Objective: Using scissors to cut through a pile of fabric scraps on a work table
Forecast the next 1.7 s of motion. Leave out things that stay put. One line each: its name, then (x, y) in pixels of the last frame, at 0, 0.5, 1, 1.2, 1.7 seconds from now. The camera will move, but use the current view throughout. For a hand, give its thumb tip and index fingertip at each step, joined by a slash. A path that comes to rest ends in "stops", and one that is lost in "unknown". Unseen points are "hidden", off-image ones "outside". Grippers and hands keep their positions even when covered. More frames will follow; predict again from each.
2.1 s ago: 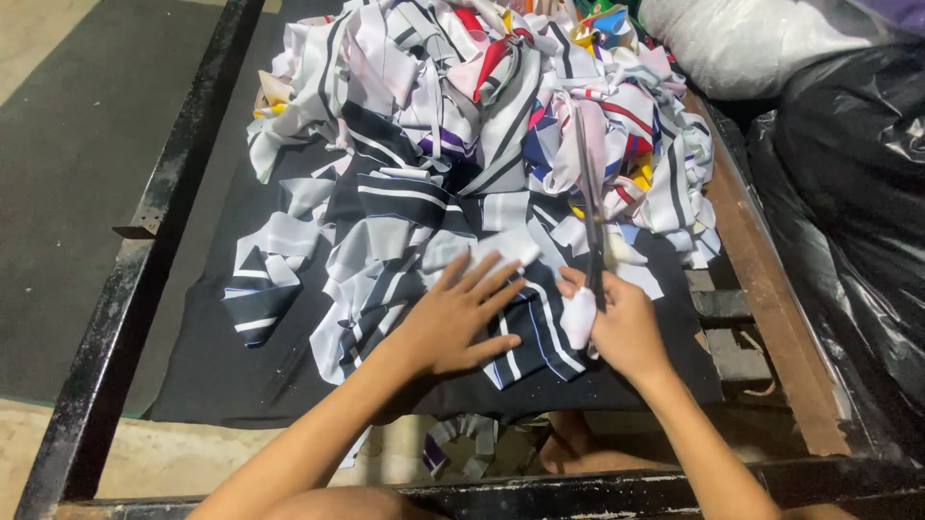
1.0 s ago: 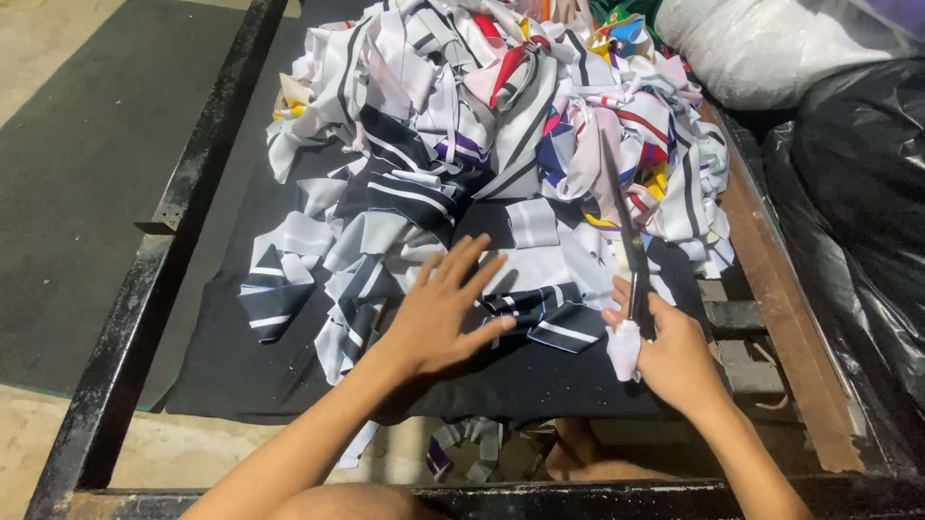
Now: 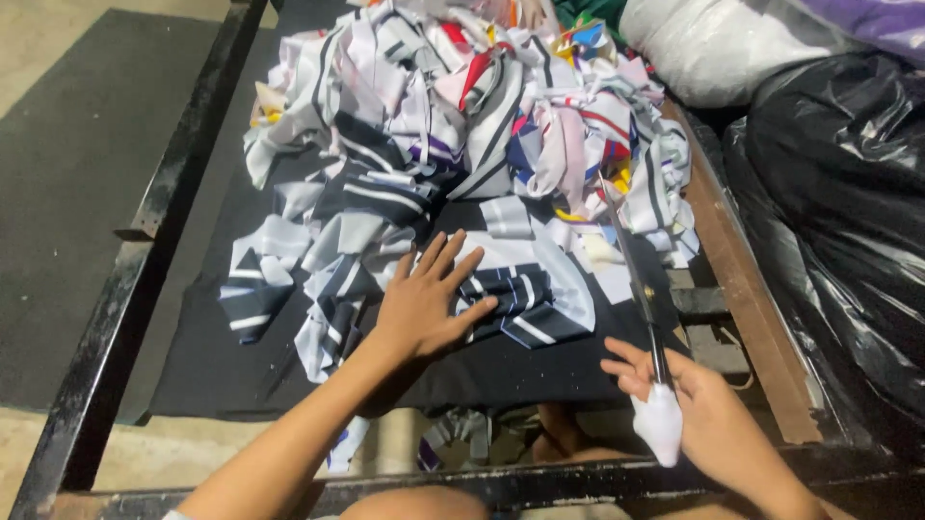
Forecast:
large black scissors with cloth-wrapped handle: (647, 306) (605, 255) (586, 221) (608, 250) (648, 291)
navy fabric piece with white stripes: (517, 300) (498, 279) (494, 279) (498, 275) (517, 288)
left hand: (493, 302)/(480, 248) (475, 281)/(450, 223) (480, 290)/(438, 222) (475, 282)/(430, 219) (469, 284)/(442, 229)
right hand: (621, 377)/(635, 399) (572, 315)/(565, 312) (549, 261)/(553, 252) (578, 299)/(596, 306) (608, 341)/(611, 364)

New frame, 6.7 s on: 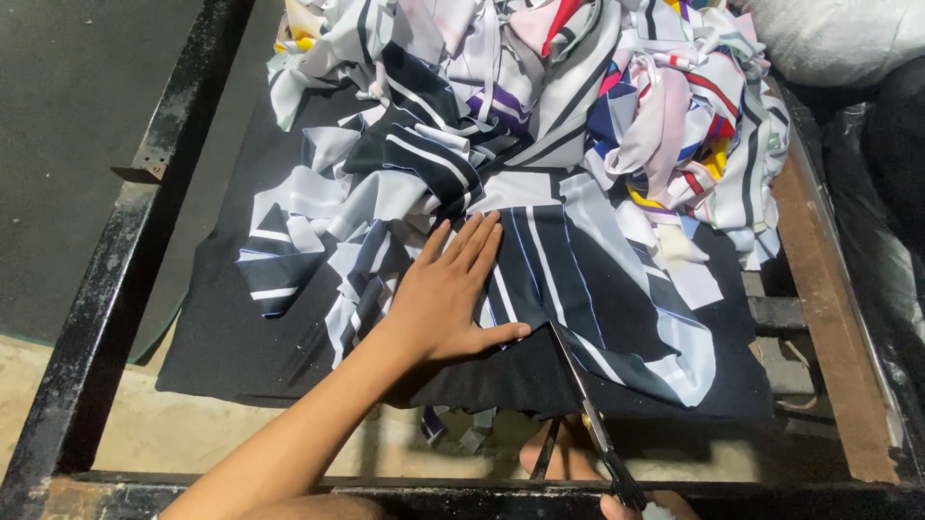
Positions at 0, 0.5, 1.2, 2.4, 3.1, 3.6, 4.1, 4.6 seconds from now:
large black scissors with cloth-wrapped handle: hidden hidden (651, 275) (648, 234) (641, 248) (633, 250) (615, 254) (625, 252)
navy fabric piece with white stripes: (561, 289) (559, 286) (557, 284) (545, 281) (543, 272) (549, 282) (542, 267) (544, 264)
left hand: (532, 334)/(497, 230) (531, 326)/(496, 227) (518, 304)/(501, 246) (528, 319)/(526, 248) (527, 324)/(533, 257) (527, 317)/(539, 260) (514, 286)/(505, 232) (510, 279)/(498, 222)

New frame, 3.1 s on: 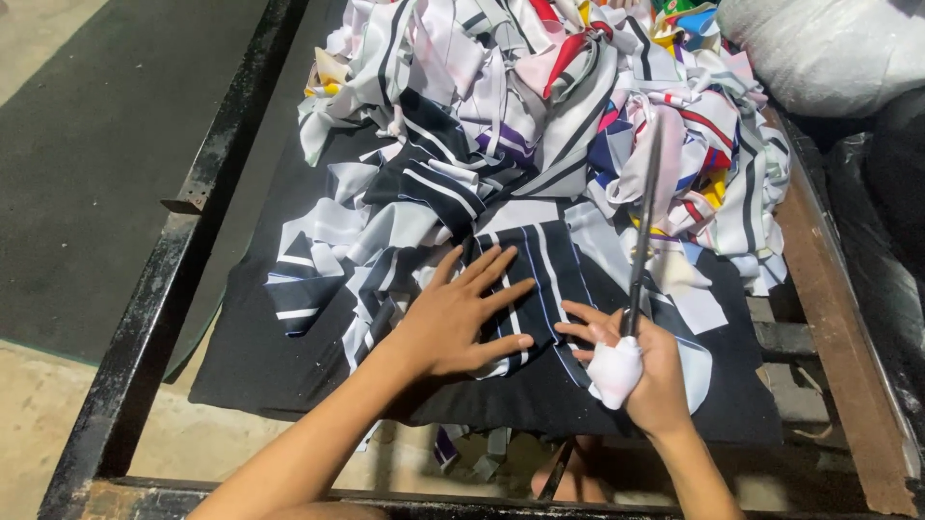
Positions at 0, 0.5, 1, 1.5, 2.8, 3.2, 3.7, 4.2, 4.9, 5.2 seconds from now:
large black scissors with cloth-wrapped handle: (637, 272) (631, 274) (615, 278) (625, 275) (626, 329) (628, 225) (535, 167) (512, 172) (495, 143) (524, 149)
navy fabric piece with white stripes: (546, 293) (552, 303) (546, 289) (548, 287) (559, 314) (552, 318) (542, 324) (541, 329) (536, 316) (540, 324)
left hand: (531, 342)/(538, 280) (530, 336)/(543, 282) (519, 307)/(512, 256) (515, 300)/(505, 247) (529, 334)/(529, 272) (533, 339)/(532, 276) (537, 340)/(527, 278) (539, 337)/(519, 283) (533, 330)/(516, 286) (534, 329)/(518, 283)
right hand: (604, 324)/(600, 347) (580, 349)/(601, 353) (576, 333)/(588, 353) (585, 333)/(586, 350) (610, 379)/(585, 412) (574, 287)/(573, 298) (508, 226)/(523, 222) (500, 238)/(511, 237) (491, 206)/(500, 220) (505, 208)/(521, 227)

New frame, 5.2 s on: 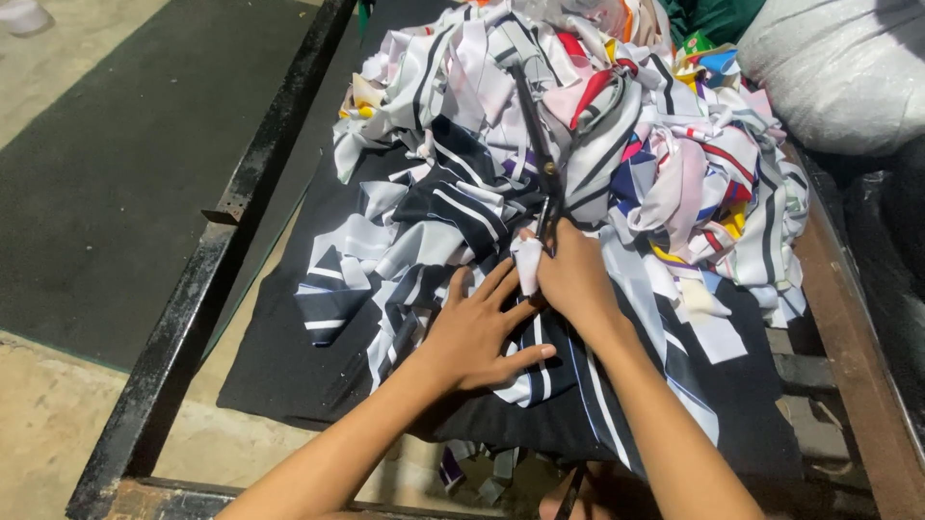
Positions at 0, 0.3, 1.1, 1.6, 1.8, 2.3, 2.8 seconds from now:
large black scissors with cloth-wrapped handle: (549, 176) (593, 229) (637, 247) (640, 244) (648, 261) (659, 267) (664, 267)
navy fabric piece with white stripes: (561, 347) (557, 337) (571, 349) (568, 326) (568, 316) (569, 318) (571, 308)
left hand: (556, 351)/(539, 305) (559, 352)/(550, 299) (569, 316)/(566, 273) (589, 266)/(583, 224) (592, 270)/(575, 219) (574, 289)/(566, 252) (542, 373)/(541, 296)
right hand: (529, 232)/(544, 251) (561, 277)/(570, 266) (587, 288)/(585, 284) (590, 288)/(590, 285) (595, 285)/(594, 285) (603, 287)/(592, 299) (607, 290)/(594, 302)

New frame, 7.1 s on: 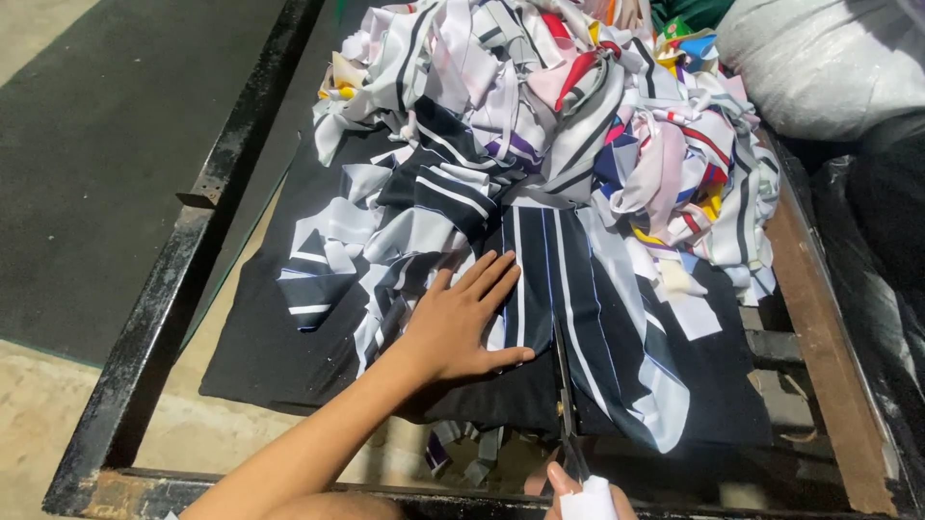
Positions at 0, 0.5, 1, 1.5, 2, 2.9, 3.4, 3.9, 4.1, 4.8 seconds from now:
large black scissors with cloth-wrapped handle: (565, 409) (564, 409) (565, 400) (565, 407) (565, 387) (563, 373) stops
left hand: (531, 353)/(518, 265) (530, 353)/(516, 264) (530, 355)/(517, 265) (530, 354)/(516, 264) (532, 357)/(517, 266) (531, 357)/(517, 265) (530, 358)/(517, 267) (531, 357)/(517, 265) (531, 359)/(518, 266) (529, 356)/(535, 311)
right hand: (563, 462)/(578, 498) (544, 476)/(586, 484) (565, 449)/(576, 514) (567, 463)/(591, 503) (555, 444)/(591, 475) (561, 421)/(563, 472) (545, 419)/(577, 476) (547, 426)/(565, 477) (550, 427)/(570, 478) (563, 427)/(568, 458)

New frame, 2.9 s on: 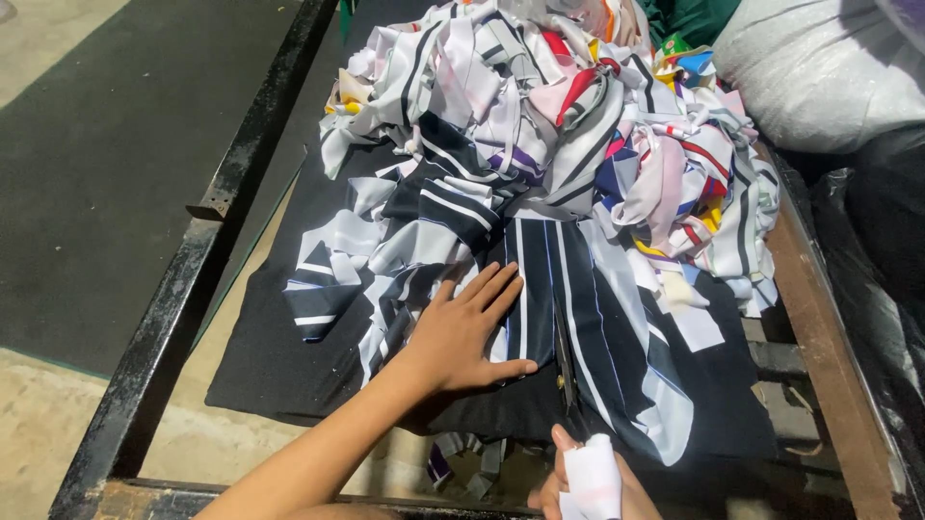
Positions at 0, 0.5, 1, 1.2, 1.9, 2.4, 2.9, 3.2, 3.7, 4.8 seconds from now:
left hand: (534, 366)/(520, 275) (534, 367)/(520, 277) (534, 366)/(520, 275) (535, 368)/(521, 276) (532, 365)/(538, 320) stops
right hand: (565, 431)/(567, 482) (549, 429)/(581, 486) (551, 436)/(570, 488) (554, 437)/(574, 489) (567, 438)/(572, 469) (561, 438)/(571, 479) (563, 447)/(560, 487) (572, 440)/(571, 459) (554, 415)/(573, 472) (550, 409)/(552, 483)

